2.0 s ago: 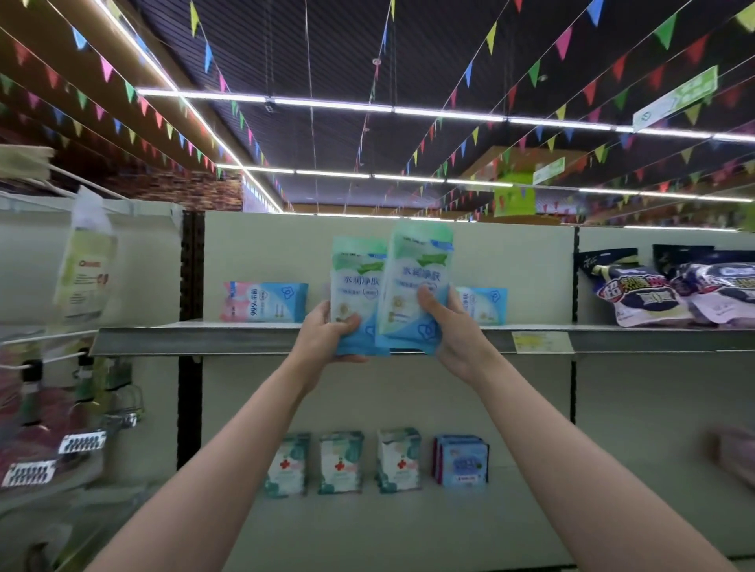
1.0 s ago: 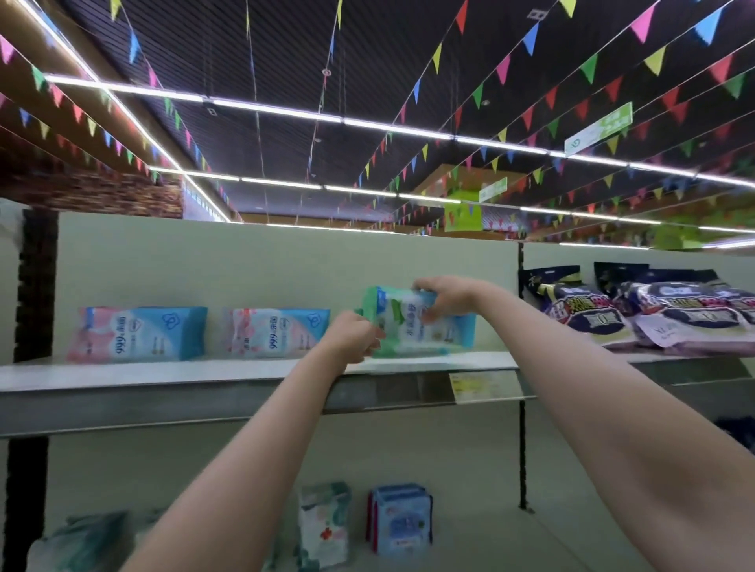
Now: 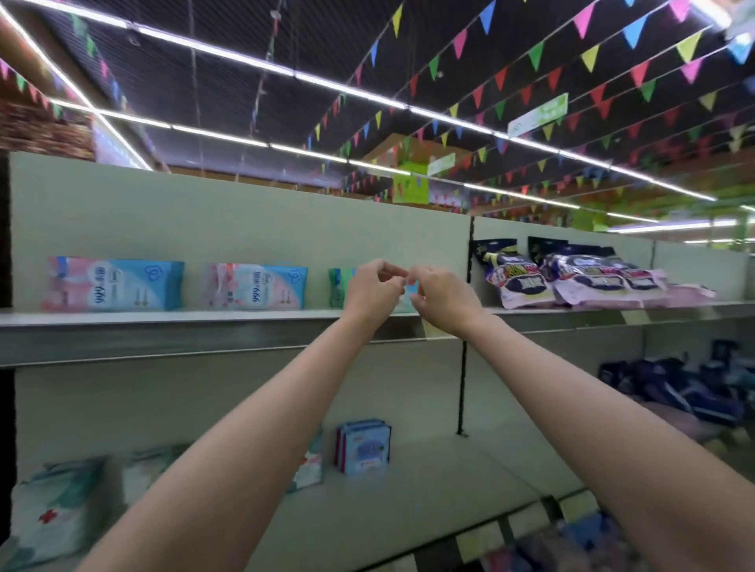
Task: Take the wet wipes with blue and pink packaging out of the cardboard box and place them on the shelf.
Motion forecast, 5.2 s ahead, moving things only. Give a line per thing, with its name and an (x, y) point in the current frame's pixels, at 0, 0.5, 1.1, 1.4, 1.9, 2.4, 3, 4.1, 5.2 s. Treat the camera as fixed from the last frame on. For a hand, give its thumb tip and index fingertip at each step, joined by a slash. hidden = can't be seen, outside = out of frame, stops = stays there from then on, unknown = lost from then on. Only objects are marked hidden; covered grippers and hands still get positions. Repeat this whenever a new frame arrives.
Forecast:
green and blue wet wipe packs: hidden hidden outside outside outside outside outside (247, 266) (255, 274)
left hand: (398, 283)/(407, 279) (550, 508)/(548, 521) outside outside outside outside outside (238, 239)/(243, 246) (208, 291)/(198, 242)
right hand: (414, 290)/(409, 281) (550, 509)/(543, 506) outside outside outside outside (573, 563)/outside (231, 264)/(268, 254) (285, 295)/(297, 270)

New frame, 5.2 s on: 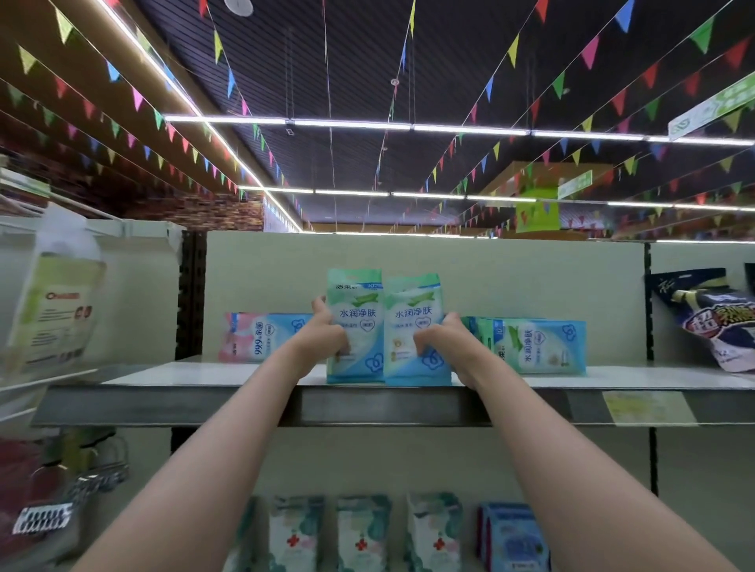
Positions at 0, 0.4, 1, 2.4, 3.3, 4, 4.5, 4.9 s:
green and blue wet wipe packs: (387, 329) (383, 323) (427, 317) (551, 353) stops
left hand: (343, 347)/(334, 297) (342, 346)/(348, 319) (427, 354)/(429, 340) (670, 474)/(690, 474) unknown
right hand: (417, 352)/(428, 322) (403, 355)/(402, 326) (418, 356)/(432, 317) (700, 467)/(688, 462) unknown

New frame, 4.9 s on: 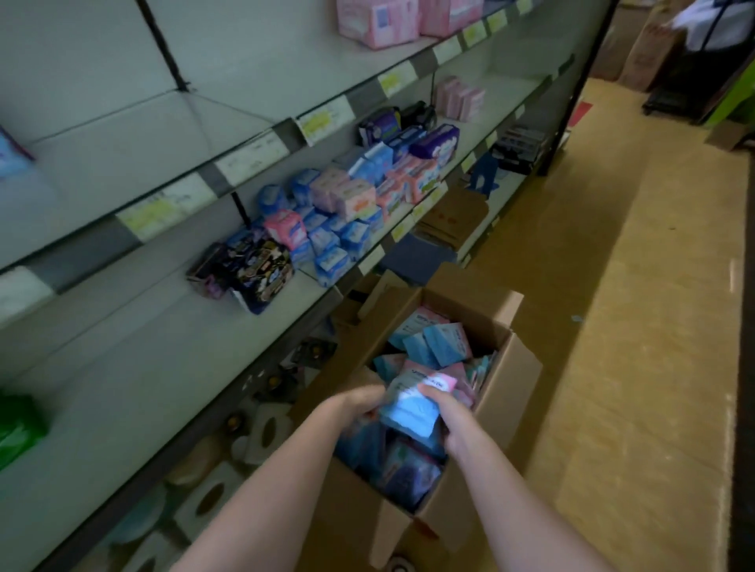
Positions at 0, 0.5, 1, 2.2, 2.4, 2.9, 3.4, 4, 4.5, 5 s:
blue and pink wet wipe packs: (415, 401) (345, 265) hidden hidden hidden hidden hidden hidden hidden hidden
left hand: (389, 401)/(390, 405) (320, 255)/(353, 281) unknown
right hand: (412, 392)/(410, 397) (345, 272)/(354, 250) unknown

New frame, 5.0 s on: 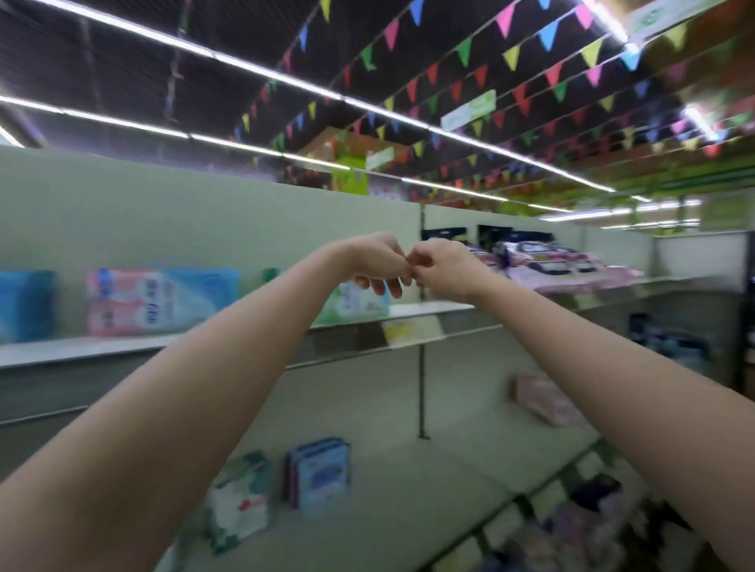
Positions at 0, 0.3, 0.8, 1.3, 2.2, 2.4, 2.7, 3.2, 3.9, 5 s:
blue and pink wet wipe packs: hidden hidden outside outside outside outside (670, 417) (421, 246) (158, 266) (157, 273)
left hand: (407, 277)/(409, 285) (599, 406)/(605, 420) outside outside outside outside (616, 390)/(649, 407) (385, 227)/(417, 233) (93, 246)/(110, 253) (160, 334)/(156, 284)
right hand: (412, 267)/(404, 270) (611, 398)/(594, 411) outside outside outside outside (634, 424)/(625, 412) (403, 258)/(409, 247) (190, 260)/(199, 255) (142, 298)/(179, 256)

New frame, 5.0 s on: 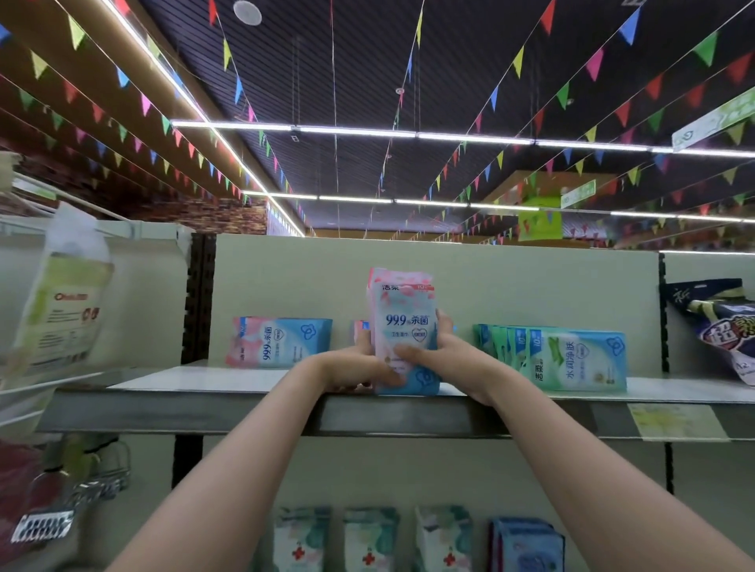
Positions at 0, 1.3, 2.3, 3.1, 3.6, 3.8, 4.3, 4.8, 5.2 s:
blue and pink wet wipe packs: (403, 330) (426, 343) stops
blue and pink wet wipe packs: hidden hidden hidden hidden hidden hidden outside outside (404, 422)
left hand: (405, 380)/(401, 338) (340, 360)/(337, 376) outside unknown
right hand: (393, 349)/(414, 315) (336, 313)/(336, 285) outside unknown

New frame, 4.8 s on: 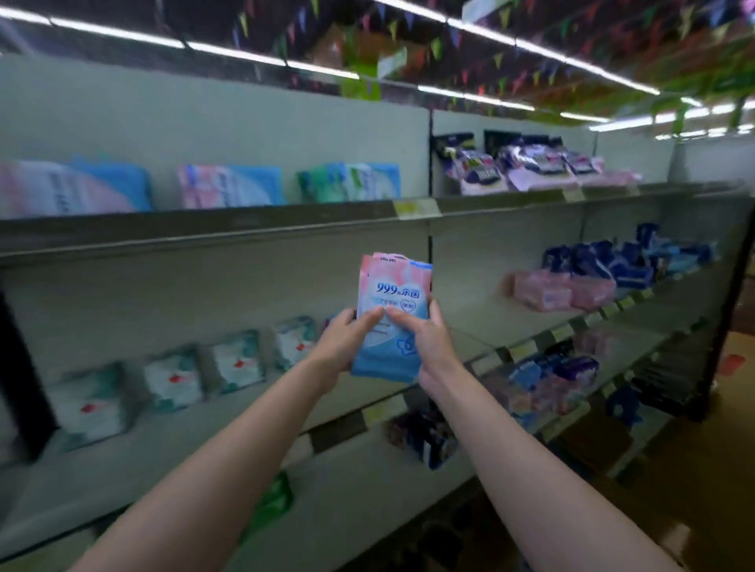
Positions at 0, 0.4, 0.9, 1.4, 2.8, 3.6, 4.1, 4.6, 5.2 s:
blue and pink wet wipe packs: (390, 316) (225, 189) (133, 122) (120, 153) (120, 148) (4, 175) (36, 181) hidden hidden
left hand: (382, 308)/(382, 316) (231, 191)/(238, 200) (131, 128)/(133, 139) (117, 162)/(126, 171) (110, 189)/(142, 184) (90, 184)/(100, 196) (227, 166)/(233, 183) (506, 340)/(502, 352) (574, 510)/(574, 521)
right hand: (382, 314)/(397, 295) (235, 198)/(251, 169) (135, 127)/(158, 125) (135, 193)/(145, 179) (135, 187)/(136, 155) (92, 171)/(50, 134) (251, 177)/(257, 184) (496, 355)/(494, 358) (596, 527)/(594, 537)

